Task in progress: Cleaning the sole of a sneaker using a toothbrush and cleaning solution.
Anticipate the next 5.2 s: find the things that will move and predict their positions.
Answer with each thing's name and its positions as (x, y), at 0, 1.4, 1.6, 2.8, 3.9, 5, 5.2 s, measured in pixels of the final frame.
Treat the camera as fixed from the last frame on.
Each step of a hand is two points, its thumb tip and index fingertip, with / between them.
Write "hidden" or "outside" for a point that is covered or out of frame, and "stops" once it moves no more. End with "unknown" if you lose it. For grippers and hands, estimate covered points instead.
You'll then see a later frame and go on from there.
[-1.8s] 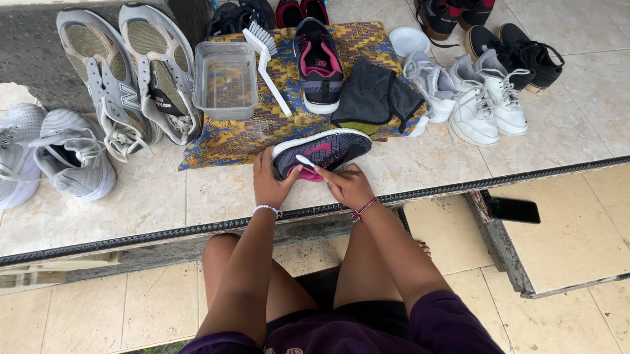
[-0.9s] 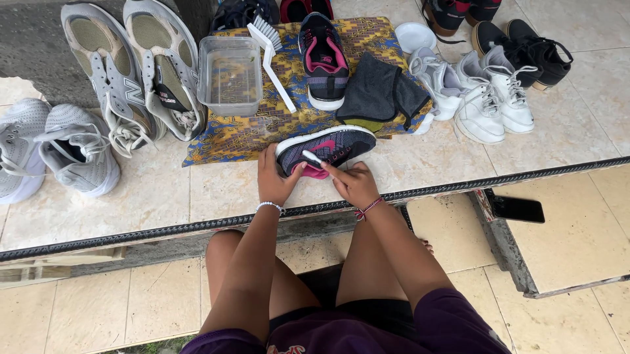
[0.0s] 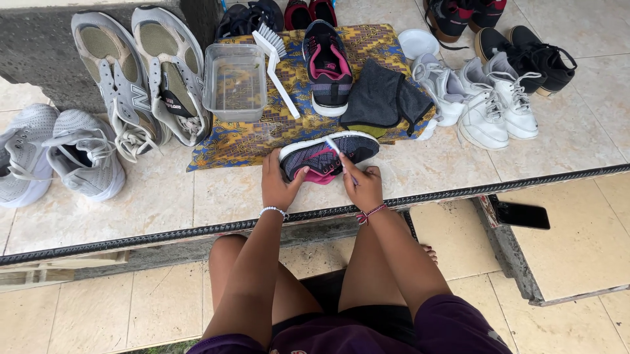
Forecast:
purple and white toothbrush: (344, 159) (332, 167) (326, 177) (339, 164) (343, 161) (328, 153) (301, 126)
right hand: (348, 171)/(340, 154) (341, 179)/(329, 164) (336, 184)/(323, 173) (344, 176)/(336, 160) (344, 174)/(340, 157) (334, 166)/(329, 153) (311, 137)/(310, 126)

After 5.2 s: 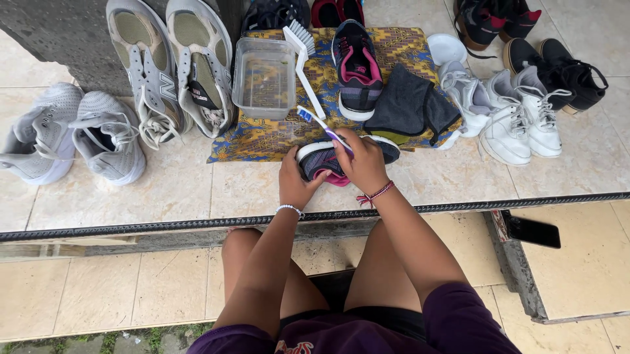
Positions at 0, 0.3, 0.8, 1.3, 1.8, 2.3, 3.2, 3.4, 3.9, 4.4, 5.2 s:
purple and white toothbrush: (328, 131) (291, 95) (305, 112) (340, 165) (327, 178) (329, 175) (356, 172) (359, 176) (382, 168) (387, 162) (374, 175)
left hand: (329, 172)/(297, 147) (329, 171)/(299, 147) (327, 173)/(300, 147) (325, 177)/(301, 153) (324, 178)/(303, 153) (325, 178)/(302, 155) (328, 178)/(301, 150) (327, 176)/(304, 152) (324, 171)/(304, 155) (328, 177)/(305, 156) (320, 171)/(302, 160)
right hand: (337, 143)/(337, 131) (308, 103)/(294, 95) (316, 119)/(305, 110) (349, 165)/(351, 166) (332, 179)/(335, 181) (338, 178)/(339, 177) (363, 184)/(358, 170) (364, 190)/(357, 177) (388, 183)/(385, 167) (391, 177)/(389, 155) (373, 193)/(374, 165)

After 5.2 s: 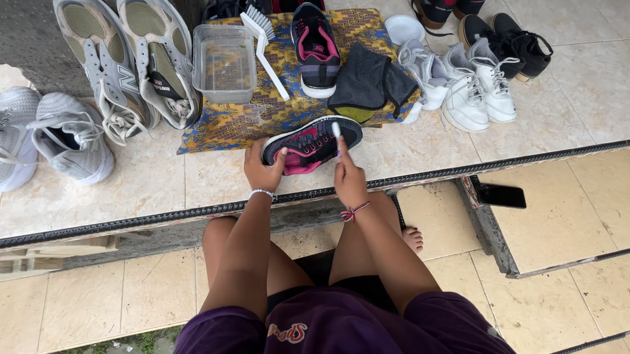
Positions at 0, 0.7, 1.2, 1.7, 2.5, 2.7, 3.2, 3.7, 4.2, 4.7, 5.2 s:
purple and white toothbrush: (340, 147) (315, 155) (340, 142) (312, 159) (340, 140) (329, 140) (329, 134) (329, 135) (325, 142) stops
left hand: (289, 149)/(270, 140) (293, 152)/(270, 138) (291, 151)/(268, 136) (292, 150)/(268, 136) (285, 143)/(267, 135) (287, 143)/(268, 134) (293, 157)/(294, 153) (310, 152)/(293, 146) (309, 162)/(311, 142) (303, 129)/(303, 135) (305, 127)/(305, 133)
right hand: (341, 165)/(339, 137) (321, 171)/(310, 144) (344, 156)/(339, 131) (319, 176)/(307, 150) (345, 155)/(340, 129) (335, 154)/(326, 131) (336, 146)/(327, 124) (335, 146)/(325, 123) (325, 148)/(321, 130) stops

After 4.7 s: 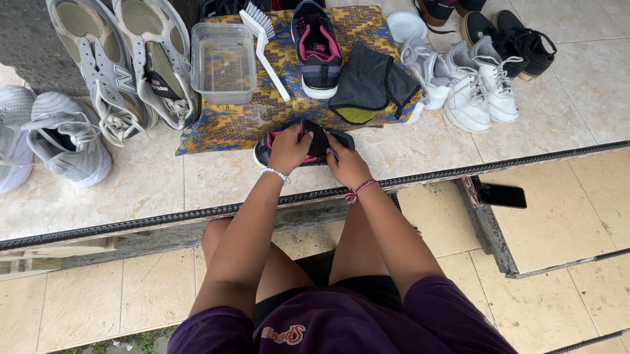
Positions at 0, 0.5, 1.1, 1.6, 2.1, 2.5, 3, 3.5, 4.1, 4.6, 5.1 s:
purple and white toothbrush: (332, 149) (331, 148) (288, 107) (246, 77) (287, 98) (318, 142) (333, 146) (327, 155) (352, 157) (337, 164) (336, 160)
left hand: (307, 133)/(307, 139) (309, 132)/(309, 138) (300, 130)/(303, 132) (296, 128)/(301, 127) (294, 122)/(301, 117) (285, 132)/(291, 130) (280, 138)/(289, 135) (286, 139)/(297, 137) (305, 138)/(305, 137) (306, 149)/(307, 131) (308, 144)/(311, 131)
right hand: (329, 153)/(325, 135) (326, 153)/(323, 134) (297, 117)/(286, 99) (257, 85)/(242, 76) (297, 108)/(284, 91) (327, 156)/(318, 145) (340, 159)/(332, 148) (333, 170)/(325, 158) (354, 168)/(351, 156) (338, 177)/(335, 168) (336, 172)/(334, 158)

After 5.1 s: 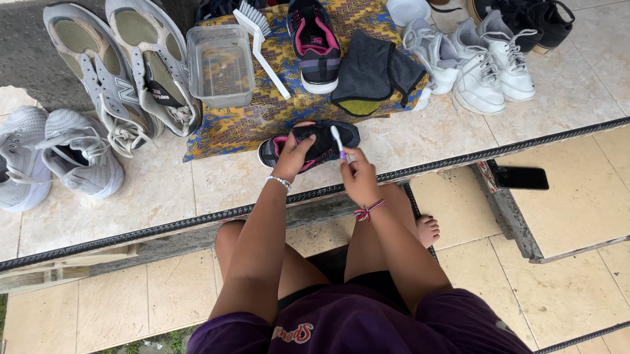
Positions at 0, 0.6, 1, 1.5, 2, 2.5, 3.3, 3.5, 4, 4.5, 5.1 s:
purple and white toothbrush: (343, 152) (333, 152) (331, 150) (320, 151) (312, 157) (329, 156) (328, 153) (329, 153) (338, 134) (330, 142) (331, 143)
left hand: (313, 138)/(315, 125) (303, 139)/(305, 131) (311, 138)/(315, 128) (307, 137)/(313, 124) (293, 124)/(296, 132) (289, 124)/(295, 132) (316, 134)/(314, 127) (316, 138)/(312, 125) (298, 135)/(300, 128) (314, 122)/(305, 120) (315, 144)/(294, 123)
right hand: (344, 164)/(340, 150) (333, 162)/(334, 152) (333, 161)/(333, 149) (322, 162)/(321, 149) (314, 169)/(311, 155) (330, 167)/(329, 153) (327, 166)/(332, 139) (325, 164)/(328, 137) (338, 144)/(339, 118) (330, 149)/(323, 129) (331, 152)/(324, 133)

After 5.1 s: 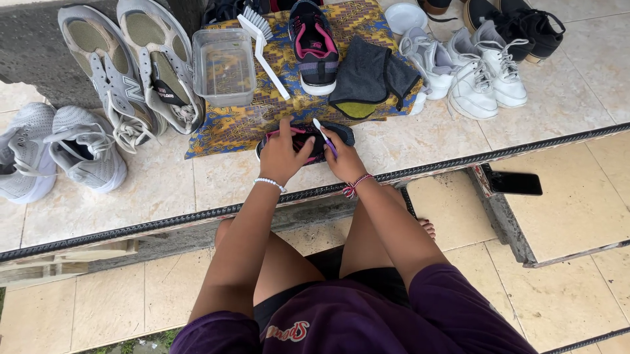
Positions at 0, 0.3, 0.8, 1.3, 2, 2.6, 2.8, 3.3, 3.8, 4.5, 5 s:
navy and pink sneaker: (305, 144) (305, 143) (307, 142) (308, 140) (307, 136) (312, 137) (313, 129) (319, 132) (321, 137) (319, 136) (317, 133)
purple and white toothbrush: (328, 142) (327, 140) (327, 140) (307, 130) (240, 73) (249, 82) (287, 129) (301, 140) (314, 143) (303, 146) (321, 151)
left hand: (312, 141)/(292, 121) (291, 153)/(276, 134) (287, 167)/(257, 139) (294, 156)/(261, 134) (291, 151)/(271, 136) (290, 144)/(278, 140) (290, 136)/(281, 143) (296, 142)/(284, 145) (302, 149)/(283, 144) (301, 149)/(284, 143) (291, 142)/(281, 142)
right hand: (327, 150)/(321, 131) (328, 150)/(322, 130) (323, 155)/(323, 132) (320, 143)/(308, 130) (259, 81)/(253, 79) (272, 94)/(263, 86) (303, 134)/(291, 129) (314, 149)/(300, 144) (325, 152)/(312, 143) (313, 157)/(302, 148) (329, 165)/(322, 156)

